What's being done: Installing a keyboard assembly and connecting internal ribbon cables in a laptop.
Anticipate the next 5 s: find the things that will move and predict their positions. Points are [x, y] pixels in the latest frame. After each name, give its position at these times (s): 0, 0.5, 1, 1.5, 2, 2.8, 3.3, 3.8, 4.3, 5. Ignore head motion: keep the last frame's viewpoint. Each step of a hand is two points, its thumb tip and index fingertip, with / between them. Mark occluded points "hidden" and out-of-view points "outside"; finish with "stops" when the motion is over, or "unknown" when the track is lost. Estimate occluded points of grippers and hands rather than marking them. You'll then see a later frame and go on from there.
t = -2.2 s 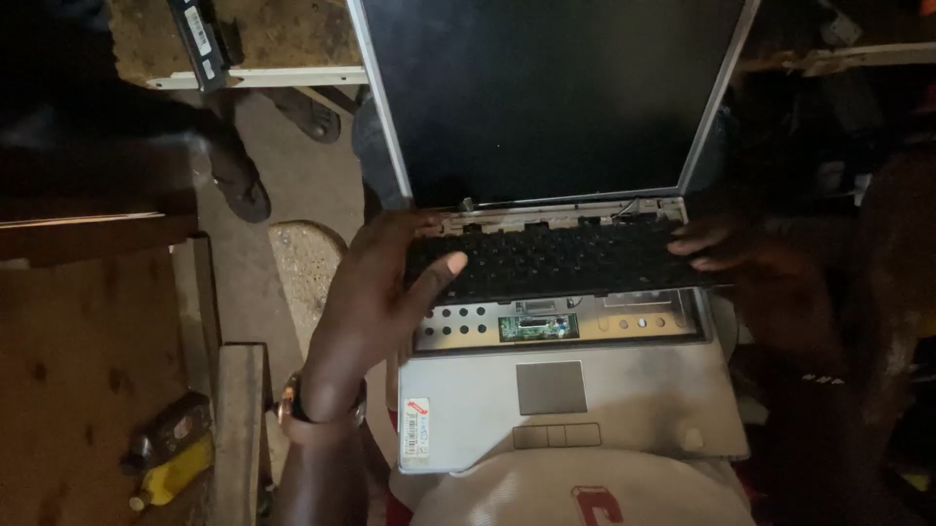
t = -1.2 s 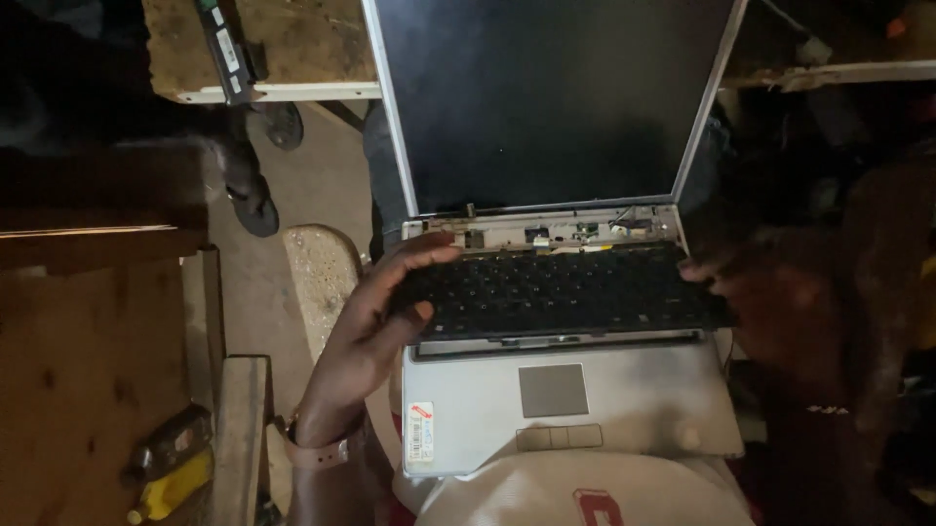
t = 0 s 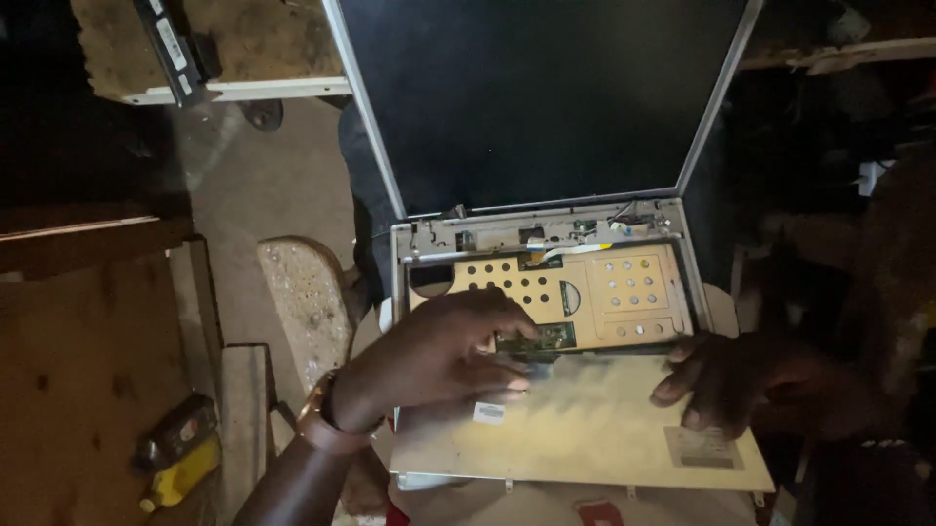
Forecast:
black laptop keyboard with metal back and ribbon cable: [579, 419] [572, 429] [566, 435] [564, 439] [564, 440] [562, 437] [560, 436] [555, 437] [560, 443] [566, 484]
left hand: [528, 387]/[534, 339] [534, 348]/[533, 353] [517, 342]/[505, 358] [518, 354]/[517, 364] [507, 347]/[507, 356] [511, 350]/[511, 357] [513, 354]/[509, 365] [492, 371]/[493, 342] outside/[482, 453] outside
right hand: [741, 421]/[729, 432] [674, 353]/[650, 391] [577, 414]/[532, 366] [575, 413]/[533, 369] [570, 414]/[530, 370] [579, 419]/[538, 387] [557, 398]/[529, 375] [537, 372]/[517, 366] [539, 387]/[524, 368] [534, 384]/[520, 376]

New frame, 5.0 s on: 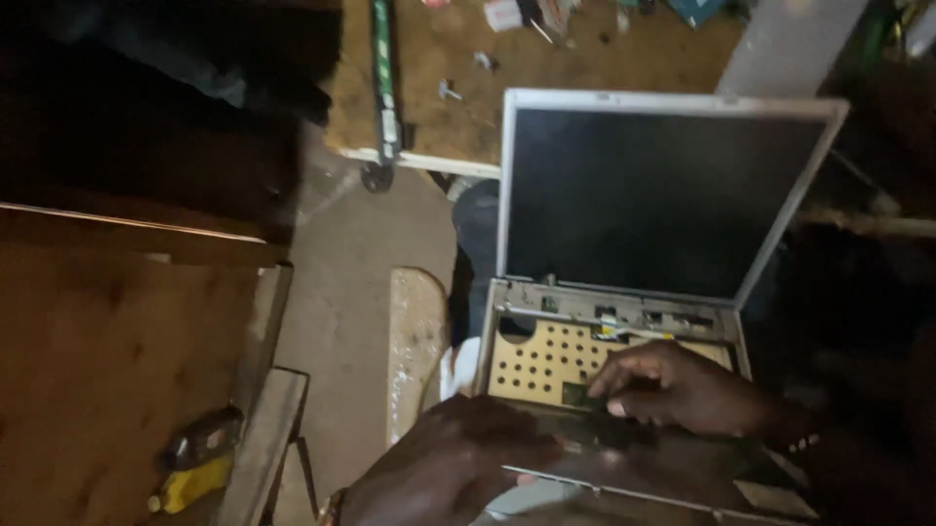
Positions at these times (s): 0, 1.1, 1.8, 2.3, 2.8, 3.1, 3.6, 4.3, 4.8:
black laptop keyboard with metal back and ribbon cable: [636, 460] [581, 453] [629, 471] [641, 485] [631, 490] [635, 483] [634, 479] [626, 472] [623, 470]
left hand: [547, 481]/[580, 471] [528, 455]/[557, 419] [579, 421]/[603, 405] [604, 435]/[620, 421] [591, 399]/[597, 406] [595, 393]/[593, 408] [588, 384]/[598, 394] [560, 438]/[555, 404] outside/[555, 439]
right hand: [608, 405]/[593, 402] [607, 420]/[599, 418] [603, 399]/[605, 394] [621, 442]/[624, 429] [616, 438]/[620, 426] [623, 445]/[602, 420] [635, 452]/[598, 402] [607, 422]/[600, 397] [608, 424]/[598, 401]

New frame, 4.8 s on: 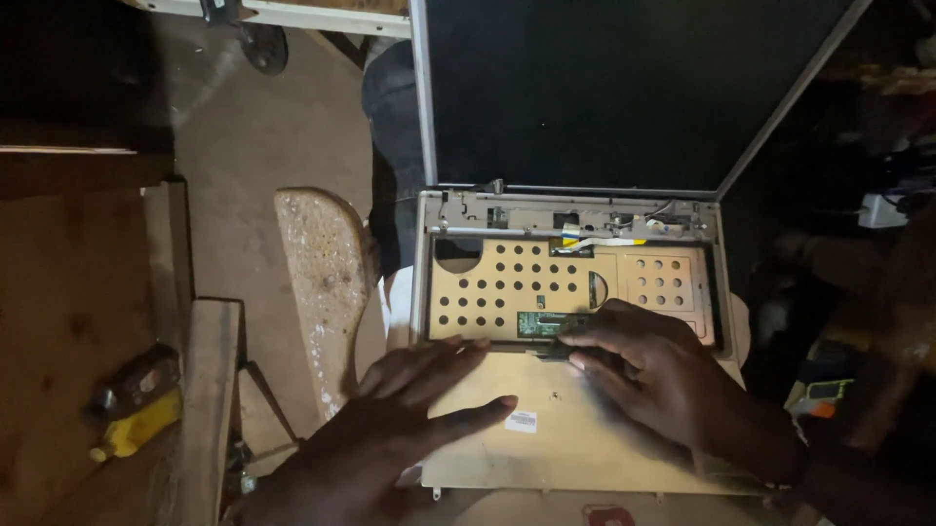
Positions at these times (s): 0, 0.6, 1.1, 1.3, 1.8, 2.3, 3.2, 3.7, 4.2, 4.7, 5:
black laptop keyboard with metal back and ribbon cable: [595, 424] [606, 422] [589, 411] [590, 407] [601, 405] [598, 402] [598, 401] [605, 414] [607, 403] stops
left hand: [451, 517]/[510, 406] outside/[526, 415] [449, 412]/[492, 377] [429, 397]/[493, 371] [533, 326]/[523, 321] [550, 324]/[545, 324] [562, 323]/[555, 320] [545, 330]/[548, 336] [539, 327]/[543, 329] [546, 322]/[554, 315] [549, 321]/[554, 319]
right hand: [572, 366]/[559, 339] [574, 365]/[571, 332] [589, 363]/[542, 344] [588, 363]/[549, 335] [601, 365]/[567, 330] [596, 365]/[566, 325] [601, 374]/[572, 326] [619, 346]/[587, 323] [593, 325]/[579, 325] [587, 336]/[572, 323] [597, 352]/[571, 318]

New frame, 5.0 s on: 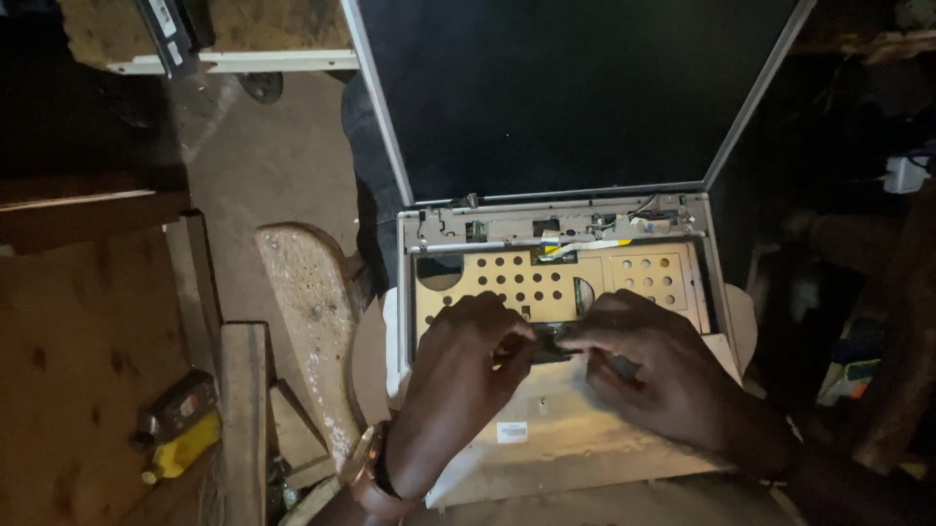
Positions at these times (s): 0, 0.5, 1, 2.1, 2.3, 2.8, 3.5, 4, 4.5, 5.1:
left hand: [529, 340]/[534, 338] [524, 378]/[540, 351] [522, 394]/[534, 356] [517, 392]/[516, 329] [512, 376]/[513, 339] [530, 343]/[526, 358] [506, 362]/[505, 357] [520, 378]/[528, 358] [530, 400]/[531, 340] [559, 459]/[544, 369]
right hand: [580, 369]/[548, 337] [581, 381]/[557, 342] [581, 357]/[550, 357] [563, 353]/[561, 356] [559, 345]/[554, 348] [570, 357]/[563, 355] [569, 370]/[571, 368] [561, 370]/[567, 377] [572, 372]/[571, 365] [573, 374]/[571, 371]

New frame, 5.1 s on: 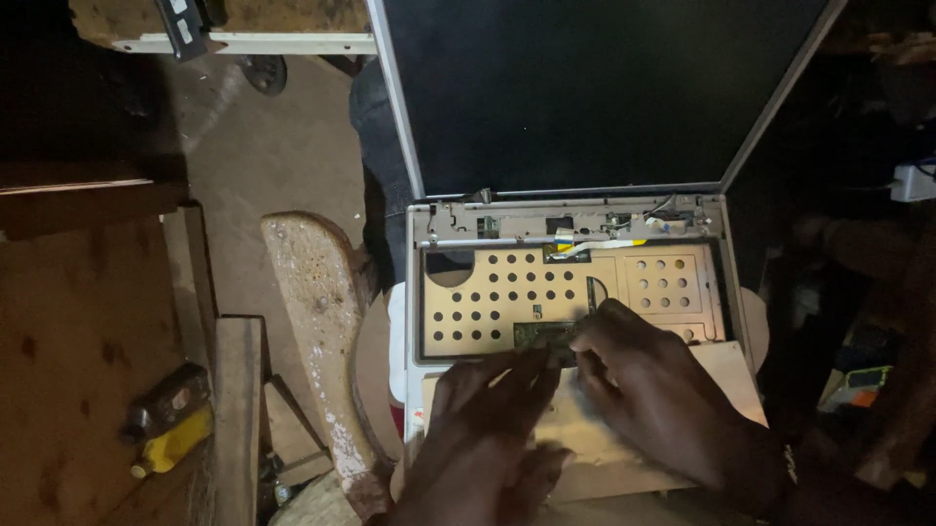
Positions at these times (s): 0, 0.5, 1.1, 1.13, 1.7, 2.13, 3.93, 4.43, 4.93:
black laptop keyboard with metal back and ribbon cable: [589, 428] [589, 428] [586, 424] [585, 424] [587, 422] [594, 432] [606, 449] [604, 427] [602, 427]
thin metal tweezers: hidden hidden hidden hidden hidden hidden hidden [633, 331] [614, 336]
left hand: [572, 456]/[557, 362] [573, 465]/[556, 357] [563, 463]/[551, 359] [564, 463]/[551, 360] [570, 441]/[553, 344] [566, 420]/[560, 358] [571, 433]/[564, 361] [574, 413]/[566, 345] [573, 417]/[564, 343]
right hand: [584, 369]/[583, 366] [571, 376]/[556, 343] [577, 375]/[562, 341] [578, 374]/[562, 343] [592, 389]/[555, 341] [597, 395]/[569, 357] outside [676, 343]/[657, 320] [645, 335]/[629, 326]

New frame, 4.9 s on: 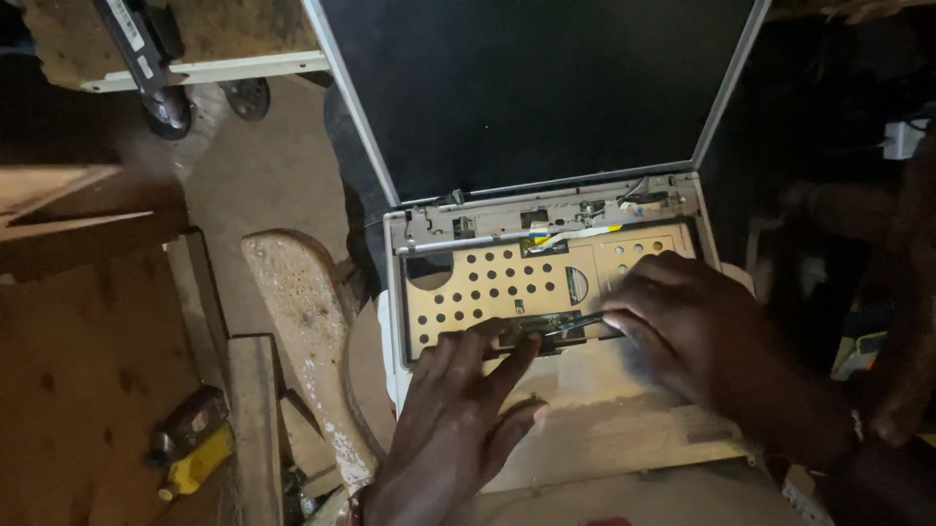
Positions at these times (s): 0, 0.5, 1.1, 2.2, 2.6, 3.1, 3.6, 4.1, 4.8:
thin metal tweezers: [582, 323] [581, 331] [582, 332] [592, 337] [584, 340] [574, 342] stops
left hand: [544, 406]/[533, 334] [552, 414]/[539, 344] [534, 397]/[525, 338] [533, 417]/[538, 355] [537, 401]/[535, 343] [525, 384]/[512, 337] [530, 377]/[518, 334] [539, 377]/[539, 330] [546, 378]/[537, 336]
right hand: [611, 319]/[597, 311] [607, 324]/[597, 325] [606, 323]/[596, 329] [624, 335]/[606, 333] [612, 338]/[602, 336] [610, 327]/[617, 351] [607, 327]/[645, 351] [612, 324]/[648, 340] [606, 323]/[635, 348]

